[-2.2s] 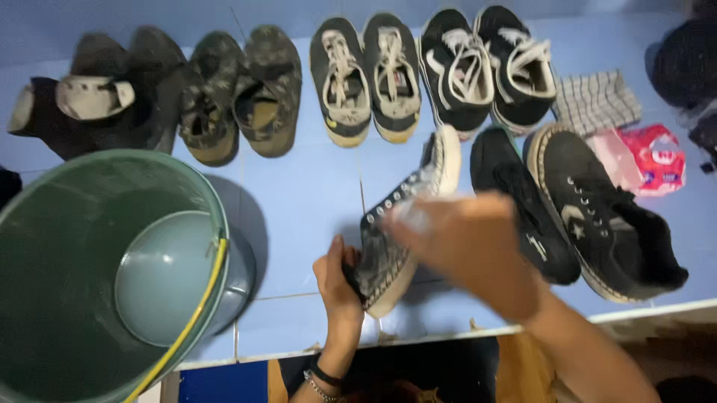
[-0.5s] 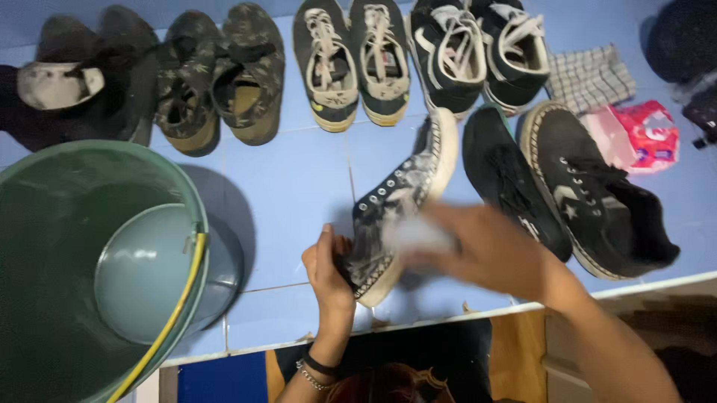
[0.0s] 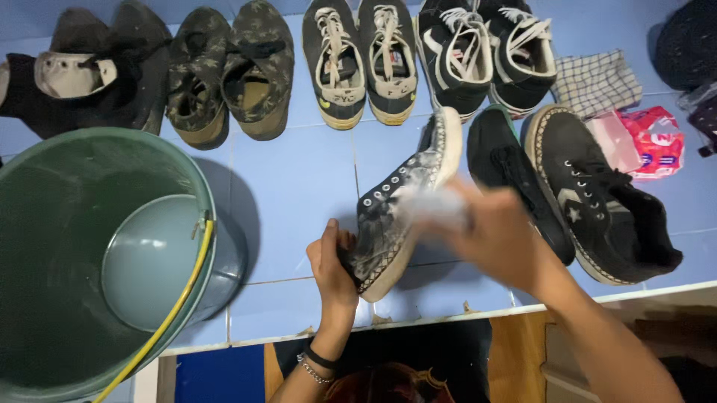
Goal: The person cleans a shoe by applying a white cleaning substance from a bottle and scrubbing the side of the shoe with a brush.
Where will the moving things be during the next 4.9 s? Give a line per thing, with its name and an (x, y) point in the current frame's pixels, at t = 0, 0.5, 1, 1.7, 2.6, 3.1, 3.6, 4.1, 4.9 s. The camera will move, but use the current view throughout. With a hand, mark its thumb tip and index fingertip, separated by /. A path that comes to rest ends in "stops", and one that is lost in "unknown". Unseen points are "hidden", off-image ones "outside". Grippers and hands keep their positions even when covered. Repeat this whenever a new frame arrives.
pale blue scrub brush: (430, 209) (428, 213) (433, 217) (506, 150) (488, 224) (475, 193) (452, 226) (465, 182) (414, 257)
left hand: (332, 224)/(330, 261) (330, 227)/(329, 263) (332, 226)/(335, 261) (324, 224)/(335, 260) (311, 219)/(323, 255) (315, 219)/(322, 261) (318, 220)/(324, 264) (321, 221)/(330, 257) (324, 224)/(327, 265)
right hand: (419, 241)/(430, 225) (417, 239)/(439, 225) (420, 240)/(433, 216) (538, 142)/(528, 160) (501, 206)/(492, 189) (464, 186)/(467, 167) (445, 225)/(442, 201) (440, 189)/(445, 171) (398, 252)/(399, 232)

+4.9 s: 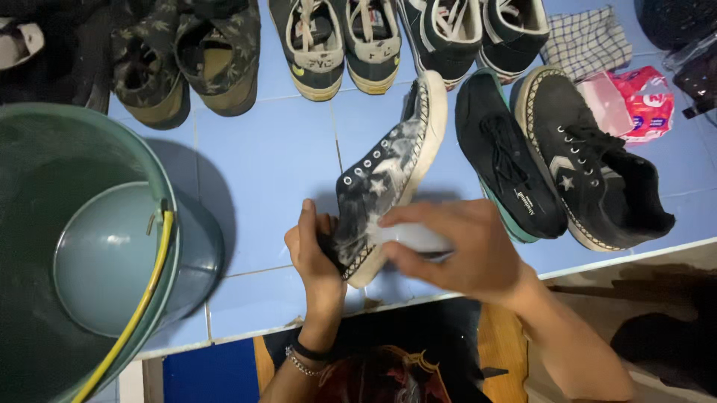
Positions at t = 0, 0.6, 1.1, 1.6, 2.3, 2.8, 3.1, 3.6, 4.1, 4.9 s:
pale blue scrub brush: (408, 240) (415, 215) (401, 248) (433, 196) (419, 214) (415, 218) (424, 204) (446, 157) (402, 252) (364, 299)
right hand: (390, 235)/(390, 213) (411, 244)/(403, 206) (391, 262)/(419, 222) (414, 201)/(426, 182) (410, 226)/(422, 197) (417, 229)/(421, 200) (416, 213)/(437, 184) (435, 194)/(437, 170) (383, 276)/(403, 244) (351, 326)/(352, 302)

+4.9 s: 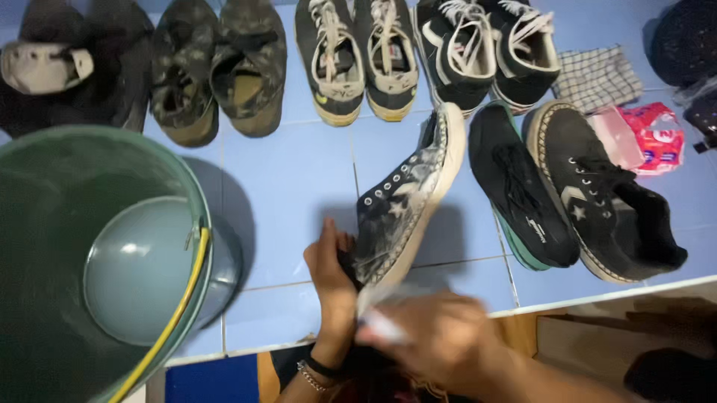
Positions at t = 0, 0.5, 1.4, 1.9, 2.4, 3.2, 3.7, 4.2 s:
black laceless star-logo sneaker: (408, 205) (417, 203) (400, 199) (364, 242) (373, 254) (383, 239) (386, 237) (382, 242)
pale blue scrub brush: (383, 315) (413, 302) (497, 161) (512, 217) (493, 243) (556, 192) (457, 232) (445, 248)
left hand: (330, 224)/(339, 259) (335, 221)/(344, 261) (326, 223)/(339, 256) (282, 213)/(275, 258) (262, 235)/(276, 271) (378, 283)/(366, 220) (383, 281)/(374, 228) (381, 275)/(374, 225)
right hand: (368, 340)/(372, 317) (395, 311)/(411, 294) (474, 189)/(501, 163) (537, 203)/(538, 196) (479, 235)/(471, 184) (562, 186)/(573, 198) (420, 254)/(473, 241) (438, 234)/(454, 219)

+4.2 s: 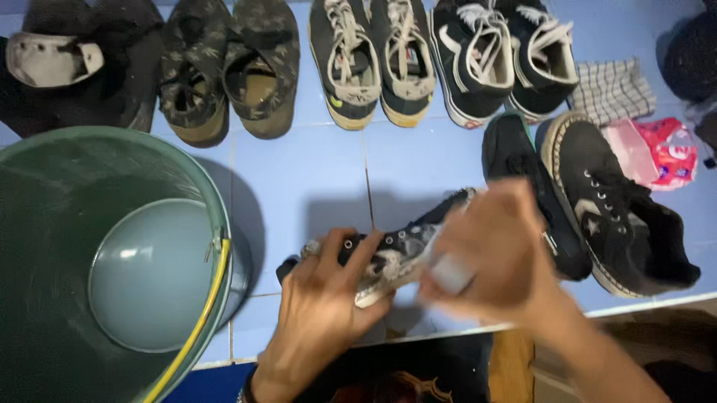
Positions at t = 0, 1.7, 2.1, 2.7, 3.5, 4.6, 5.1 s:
pale blue scrub brush: (450, 260) (436, 273) (484, 202) (476, 208) (444, 250) (451, 244) (447, 261)
right hand: (443, 246)/(459, 231) (426, 305)/(420, 288) (470, 224)/(490, 221) (455, 222)/(478, 213) (426, 247)/(446, 256) (439, 242)/(468, 257) (432, 271)/(439, 267)

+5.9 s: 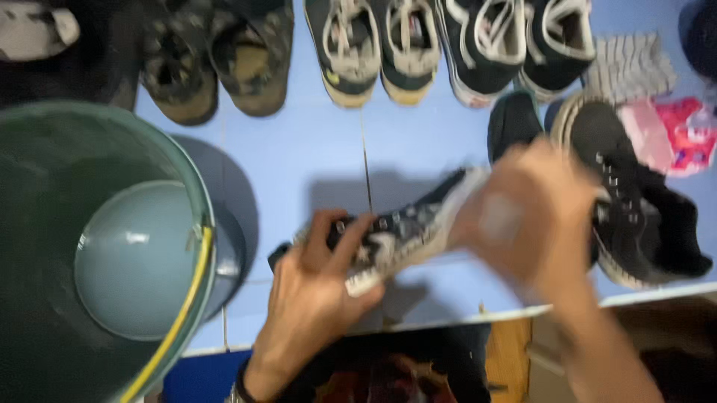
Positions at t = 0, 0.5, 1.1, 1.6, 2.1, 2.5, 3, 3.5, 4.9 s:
pale blue scrub brush: (476, 213) (485, 184) (487, 211) (465, 230) (463, 228) (461, 218) (435, 259) (476, 211) (474, 195)
right hand: (455, 210)/(491, 226) (463, 204)/(483, 206) (484, 211)/(472, 213) (444, 234)/(487, 252) (454, 222)/(488, 225) (445, 226)/(462, 229) (400, 254)/(450, 257) (447, 205)/(476, 228) (461, 189)/(495, 207)

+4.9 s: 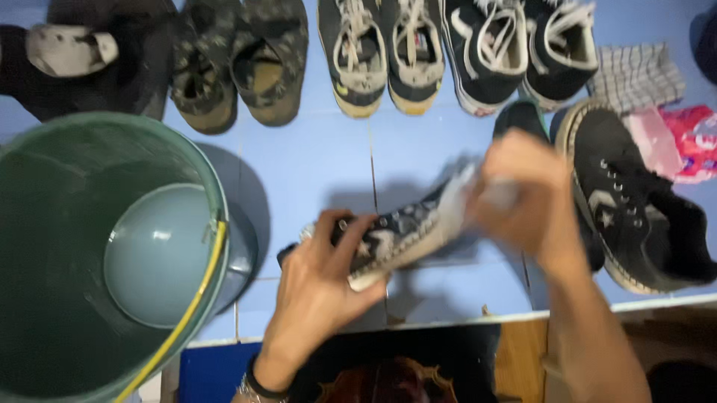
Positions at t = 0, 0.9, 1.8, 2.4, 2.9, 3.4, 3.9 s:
pale blue scrub brush: (473, 196) (478, 205) (441, 248) (432, 251) (467, 232) (443, 237) (414, 261)
right hand: (459, 190)/(494, 208) (465, 191)/(502, 216) (431, 236)/(453, 241) (412, 261)/(443, 261) (423, 244)/(435, 255) (398, 271)/(424, 289) (390, 291)/(402, 300)

